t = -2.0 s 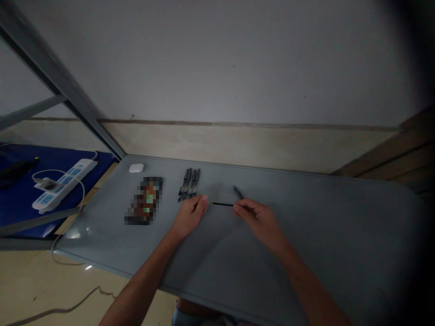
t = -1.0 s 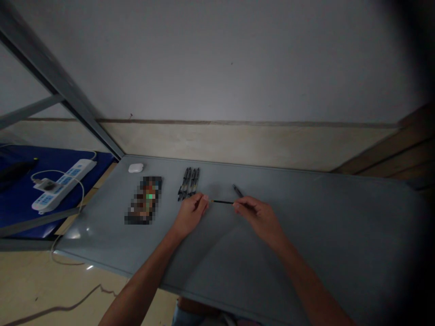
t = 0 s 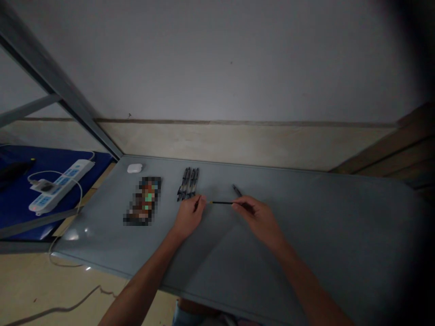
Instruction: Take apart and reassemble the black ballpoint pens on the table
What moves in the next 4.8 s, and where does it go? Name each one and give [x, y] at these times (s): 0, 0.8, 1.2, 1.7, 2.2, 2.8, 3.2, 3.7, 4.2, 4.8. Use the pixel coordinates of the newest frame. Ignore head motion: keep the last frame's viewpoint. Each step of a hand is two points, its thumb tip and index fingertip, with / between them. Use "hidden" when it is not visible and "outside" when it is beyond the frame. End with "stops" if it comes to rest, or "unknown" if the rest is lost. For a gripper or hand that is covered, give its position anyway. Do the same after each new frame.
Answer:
black ballpoint pen: [196, 206] [197, 205] [196, 205] [197, 206] [201, 207] [209, 211] [214, 213] [217, 214] [218, 213] [213, 214]
thin black pen refill: [222, 203] [222, 203] [221, 203] [223, 201] [226, 199] [232, 202] [224, 209] [222, 213] hidden hidden
left hand: [204, 196]/[202, 209] [206, 197]/[205, 204] [205, 195]/[202, 206] [206, 196]/[204, 208] [208, 200]/[209, 203] [215, 208]/[216, 212] [219, 214]/[215, 215] [224, 219]/[215, 216] [222, 217]/[213, 220] [222, 214]/[209, 221]
right hand: [234, 203]/[232, 205] [233, 202]/[233, 217] [233, 203]/[232, 216] [235, 202]/[232, 206] [239, 199]/[236, 204] [242, 197]/[240, 204] [230, 208]/[228, 211] [225, 212]/[222, 220] [229, 208]/[220, 218] [241, 202]/[237, 201]

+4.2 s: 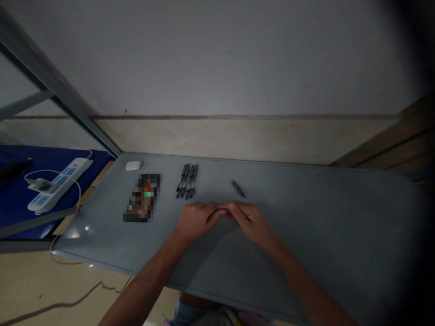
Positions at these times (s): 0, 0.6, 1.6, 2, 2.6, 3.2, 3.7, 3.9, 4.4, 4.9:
black ballpoint pen: [217, 209] [213, 210] [211, 209] [202, 202] [212, 208] [221, 210] [225, 216] [225, 214] stops
black pen grip section: [239, 188] [233, 193] [235, 221] [234, 231] [240, 206] [239, 210] hidden hidden hidden hidden
left hand: [222, 213]/[212, 216] [221, 210]/[209, 217] [220, 207]/[209, 215] [210, 197]/[202, 208] [220, 208]/[208, 216] [221, 214]/[211, 216] [230, 223]/[224, 214] [228, 220]/[224, 215] [227, 217]/[222, 211] [227, 216]/[223, 209]
right hand: [229, 204]/[220, 214] [241, 197]/[237, 197] [240, 190]/[239, 192] [232, 236]/[232, 231] [231, 206]/[226, 205] [228, 211]/[223, 210] [228, 207]/[219, 202] [228, 207]/[219, 201] [227, 205]/[231, 214] [227, 207]/[236, 219]

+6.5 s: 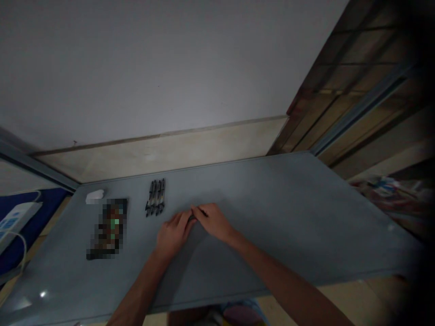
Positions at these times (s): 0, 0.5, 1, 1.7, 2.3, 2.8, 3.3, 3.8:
black ballpoint pen: [193, 216] [194, 218] [192, 215] [179, 208] [200, 200] [206, 212] [218, 208] [218, 205]
left hand: [194, 221]/[192, 214] [194, 222]/[190, 219] [194, 219]/[189, 220] [181, 209]/[186, 213] [191, 211]/[191, 216] [192, 219]/[193, 228] [118, 273]/[102, 258] [120, 269]/[90, 256]
right hand: [191, 206]/[198, 223] [190, 210]/[197, 222] [189, 208]/[197, 220] [191, 206]/[194, 218] [206, 188]/[200, 195] [214, 184]/[208, 199] [226, 182]/[229, 202] [230, 179]/[230, 199]

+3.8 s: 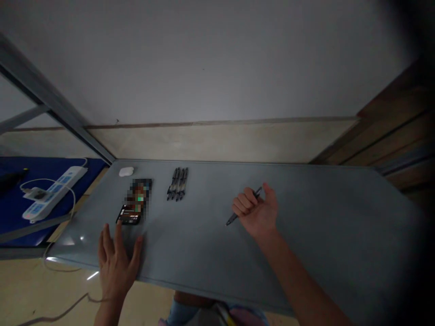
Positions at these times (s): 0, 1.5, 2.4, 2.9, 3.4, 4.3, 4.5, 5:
black ballpoint pen: [244, 206] [248, 207] [252, 203] [252, 205] [251, 202] [250, 208] [248, 205] [248, 204]
left hand: [141, 240]/[120, 222] [140, 211]/[129, 198] [220, 199]/[223, 195] [136, 224]/[129, 211] [138, 221]/[122, 205] [137, 206]/[133, 198] [143, 203]/[129, 189] [144, 205]/[133, 192]
right hand: [264, 182]/[258, 204] [263, 182]/[260, 200] [269, 183]/[265, 197] [268, 183]/[265, 198] [269, 181]/[264, 196] [267, 184]/[265, 203] [262, 183]/[260, 200] [261, 183]/[259, 200]

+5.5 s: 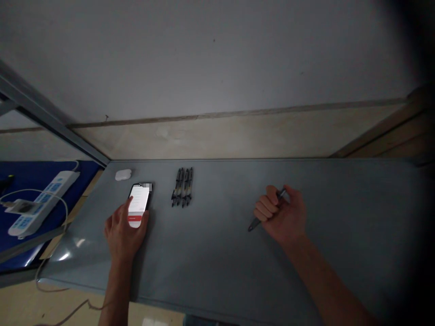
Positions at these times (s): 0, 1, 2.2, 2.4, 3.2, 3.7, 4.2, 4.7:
black ballpoint pen: [266, 209] [264, 208] [237, 192] [215, 190] [205, 180] [195, 179] hidden hidden
bunch of black ballpoint pens: [182, 187] [182, 187] [182, 187] [182, 187] [182, 187] [184, 184] [183, 184] [208, 192]
left hand: [145, 212]/[131, 198] [142, 212]/[138, 207] [230, 195]/[229, 196] [208, 182]/[205, 184] [205, 187]/[203, 187] [196, 186]/[193, 188] [192, 185]/[181, 174] [216, 196]/[209, 179]
right hand: [284, 184]/[280, 204] [281, 181]/[276, 202] [250, 185]/[244, 188] [230, 201]/[228, 203] [225, 206]/[230, 216] [225, 207]/[232, 218] [225, 208]/[231, 218] [236, 198]/[241, 210]

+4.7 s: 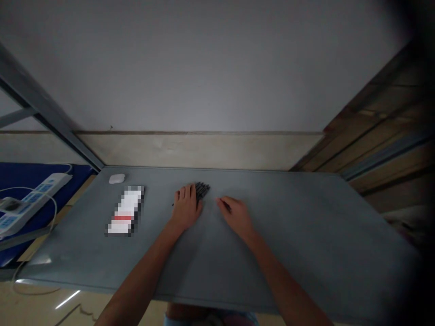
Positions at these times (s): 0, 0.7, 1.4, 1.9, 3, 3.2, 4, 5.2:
bunch of black ballpoint pens: [194, 194] [213, 201] [211, 200] [212, 199] [211, 198] stops
left hand: [201, 200]/[196, 185] [214, 214]/[216, 194] [211, 212]/[216, 195] [208, 211]/[215, 194] [210, 210]/[218, 195] [213, 210]/[218, 195] stops
right hand: [217, 200]/[221, 211] [244, 187]/[228, 185] [249, 186]/[227, 181] [240, 192]/[224, 182] [244, 190]/[225, 182] [242, 190]/[224, 183] [242, 189]/[225, 181] [241, 182]/[223, 175]

